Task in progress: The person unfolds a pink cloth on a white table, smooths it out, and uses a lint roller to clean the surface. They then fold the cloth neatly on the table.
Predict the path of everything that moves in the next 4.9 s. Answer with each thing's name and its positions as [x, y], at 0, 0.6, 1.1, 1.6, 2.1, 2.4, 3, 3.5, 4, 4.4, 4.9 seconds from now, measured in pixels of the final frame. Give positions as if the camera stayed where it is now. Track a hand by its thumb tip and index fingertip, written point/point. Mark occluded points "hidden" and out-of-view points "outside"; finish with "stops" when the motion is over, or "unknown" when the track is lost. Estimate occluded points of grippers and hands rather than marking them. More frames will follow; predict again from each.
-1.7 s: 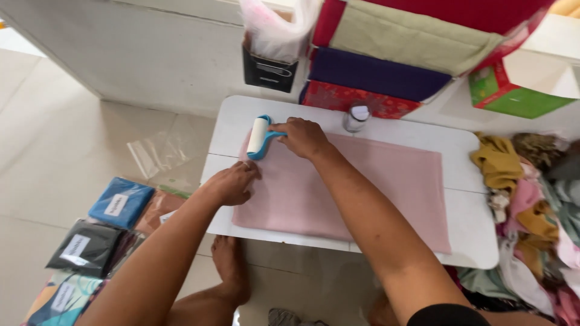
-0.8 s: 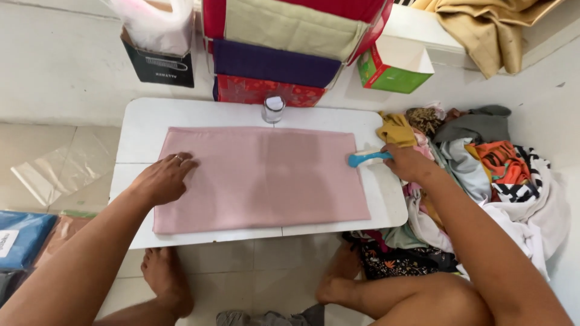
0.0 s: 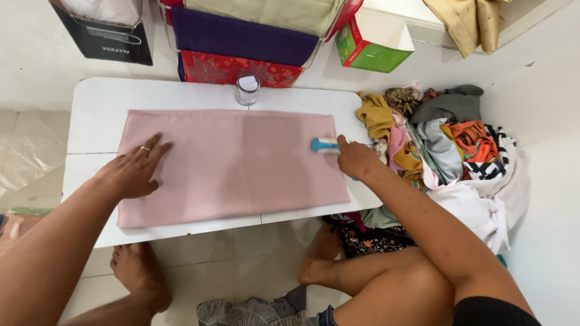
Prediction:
blue-handled lint roller: [327, 145] [322, 163] [277, 189] [337, 180] [217, 192] [149, 197] [140, 128] [257, 128] [349, 129] outside [381, 44]
left hand: [156, 183]/[171, 146] [156, 208]/[158, 152] [140, 219]/[156, 158] [138, 160]/[145, 138] [115, 207]/[113, 160] [104, 202]/[100, 163] [137, 195]/[146, 186] [145, 194]/[147, 174] [149, 179]/[153, 167] [153, 154]/[160, 142] [154, 130]/[163, 118]
right hand: [345, 157]/[341, 144] [336, 170]/[335, 159] [300, 195]/[283, 179] [356, 187]/[339, 175] [236, 194]/[215, 188] [169, 194]/[148, 186] [155, 127]/[140, 116] [276, 128]/[258, 119] [368, 126]/[352, 120] [446, 29]/[449, 0] [386, 51]/[410, 25]

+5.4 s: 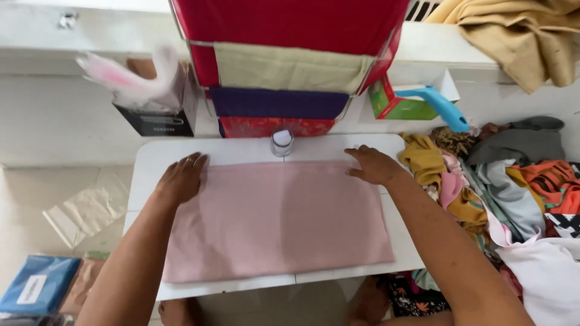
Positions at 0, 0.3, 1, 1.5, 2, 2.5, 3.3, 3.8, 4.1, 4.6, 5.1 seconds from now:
pink cloth: [279, 218] [279, 218] [280, 219] [283, 217] [275, 217] [285, 264] [277, 175] [277, 226] [277, 229] [280, 225] [280, 225]
left hand: [197, 179]/[205, 157] [199, 179]/[207, 164] [187, 183]/[185, 179] [179, 178]/[175, 179] [169, 175]/[165, 177] [126, 281]/[125, 288] [137, 216]/[130, 216] [165, 295]/[167, 292] [177, 278]/[167, 279] [215, 247]/[204, 203] [224, 210]/[227, 179]
right hand: [348, 169]/[345, 152] [354, 176]/[354, 165] [374, 173]/[372, 161] [386, 166]/[384, 160] [387, 173]/[390, 174] [449, 275]/[456, 278] [436, 184]/[434, 180] [387, 264]/[386, 260] [379, 264]/[389, 261] [344, 232]/[346, 194] [404, 142]/[436, 130]

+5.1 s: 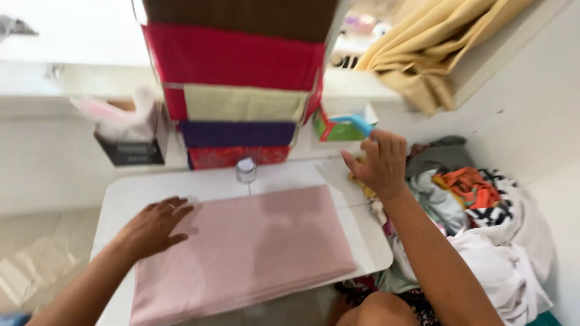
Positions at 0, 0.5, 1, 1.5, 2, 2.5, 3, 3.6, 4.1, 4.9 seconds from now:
blue-handled lint roller: [355, 122] [368, 99] [277, 216] [275, 206] [306, 201] [321, 198] [277, 207] [184, 218] [159, 220] [329, 195]
left hand: [189, 237]/[192, 207] [219, 260]/[224, 234] [195, 286]/[207, 237] [195, 290]/[205, 240] [193, 291]/[202, 242] [179, 268]/[164, 234] [166, 274]/[160, 243] [152, 279]/[142, 251] [148, 276]/[143, 251] [143, 280]/[140, 256]
right hand: [338, 155]/[360, 144] [378, 127]/[382, 100] [295, 213]/[286, 206] [294, 201]/[276, 195] [324, 195]/[307, 191] [339, 193]/[324, 187] [297, 203]/[281, 195] [202, 213]/[189, 206] [183, 216]/[166, 209] [346, 191]/[332, 184]

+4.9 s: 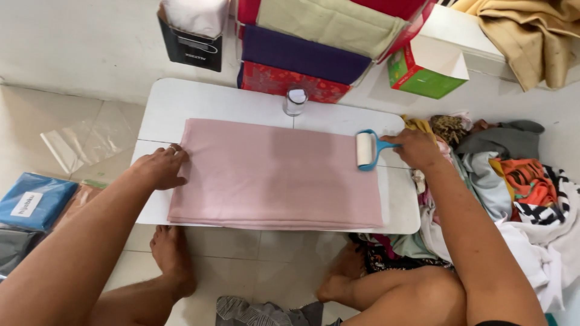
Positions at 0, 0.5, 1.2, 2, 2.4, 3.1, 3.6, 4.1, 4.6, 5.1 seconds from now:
blue-handled lint roller: [373, 148] [347, 148] [202, 144] [325, 163] [391, 174] [289, 167] [191, 160] [251, 169] [379, 186] [332, 186]
left hand: [183, 181]/[182, 159] [186, 180]/[183, 159] [173, 182]/[170, 156] [185, 179]/[187, 156] [186, 176]/[186, 155] [189, 171]/[188, 152] [171, 165]/[178, 148] [182, 181]/[183, 164] [185, 178]/[184, 167] [183, 175]/[184, 166]
right hand: [394, 147]/[381, 137] [368, 147]/[354, 138] [228, 148]/[211, 136] [347, 168]/[331, 154] [413, 177]/[397, 164] [309, 167]/[294, 157] [215, 164]/[198, 151] [272, 177]/[260, 163] [395, 191]/[384, 179] [347, 190]/[335, 179]

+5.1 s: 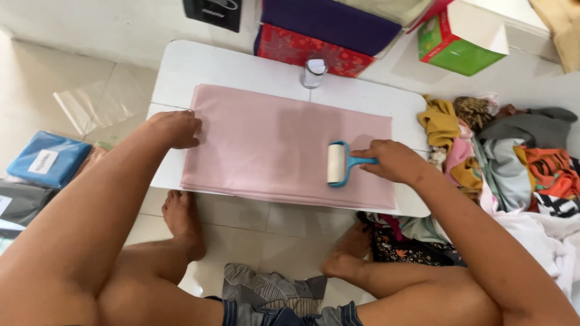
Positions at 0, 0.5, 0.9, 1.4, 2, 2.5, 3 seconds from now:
blue-handled lint roller: [346, 163] [229, 152] [197, 151] [273, 165] [408, 191] [321, 179] [214, 167]
left hand: [196, 142]/[197, 133] [182, 135]/[193, 121] [181, 142]/[188, 124] [191, 169]/[199, 133] [193, 174]/[203, 137] [188, 186]/[195, 149] [169, 171]/[185, 144]
right hand: [362, 167]/[351, 155] [245, 158]/[235, 147] [216, 156]/[206, 144] [293, 173]/[282, 160] [426, 198]/[414, 185] [335, 186]/[325, 174] [230, 174]/[218, 161]

